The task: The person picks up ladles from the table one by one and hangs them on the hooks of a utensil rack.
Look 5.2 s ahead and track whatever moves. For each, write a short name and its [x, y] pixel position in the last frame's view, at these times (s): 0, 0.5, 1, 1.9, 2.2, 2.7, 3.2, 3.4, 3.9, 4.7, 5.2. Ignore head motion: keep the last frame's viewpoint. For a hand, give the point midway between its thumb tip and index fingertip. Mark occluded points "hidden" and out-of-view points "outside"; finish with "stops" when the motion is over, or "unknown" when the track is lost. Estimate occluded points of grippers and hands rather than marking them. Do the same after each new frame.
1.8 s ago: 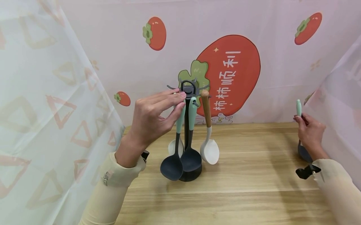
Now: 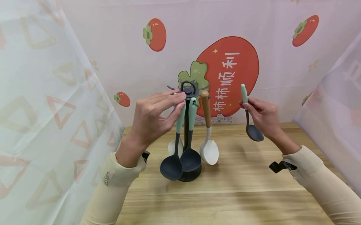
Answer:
dark spoon with mint handle: [247, 114] [235, 112] [225, 109] [216, 111] [214, 111] [203, 111] [198, 115] [198, 115] [198, 116] stops
right hand: [241, 103] [228, 101] [217, 99] [206, 101] [205, 102] [199, 105] [197, 112] [197, 112] [200, 111] [216, 94] [212, 93]

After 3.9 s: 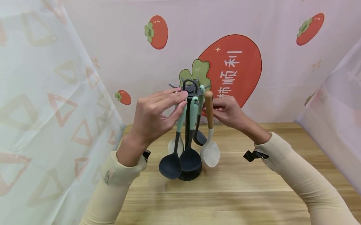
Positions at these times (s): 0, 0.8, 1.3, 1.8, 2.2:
left hand: [183, 99] [184, 99] [186, 100] [158, 92] unknown
right hand: [201, 110] [218, 93] [214, 93] [200, 103] unknown

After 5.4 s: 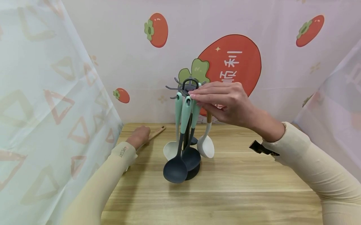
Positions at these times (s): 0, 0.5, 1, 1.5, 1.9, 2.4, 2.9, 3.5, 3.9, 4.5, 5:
white ladle with wooden handle: [143, 142] [142, 141] [137, 140] [135, 135] [137, 133] [139, 129] [141, 127] [143, 126] [145, 127] [150, 128] [154, 128]
left hand: [144, 140] [143, 140] [139, 138] [137, 134] [139, 130] [141, 127] [142, 129] [143, 129] [145, 131] [151, 133] [155, 131]
right hand: [191, 101] [186, 105] [183, 101] [185, 100] [187, 99] [191, 99] stops

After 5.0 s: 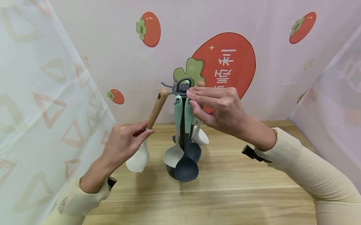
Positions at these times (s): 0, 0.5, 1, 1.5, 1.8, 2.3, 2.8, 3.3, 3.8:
white ladle with wooden handle: [148, 129] [154, 127] [158, 124] [161, 123] [162, 123] [164, 123] [164, 124] [164, 124] hidden
left hand: [150, 133] [156, 129] [160, 126] [163, 125] stops

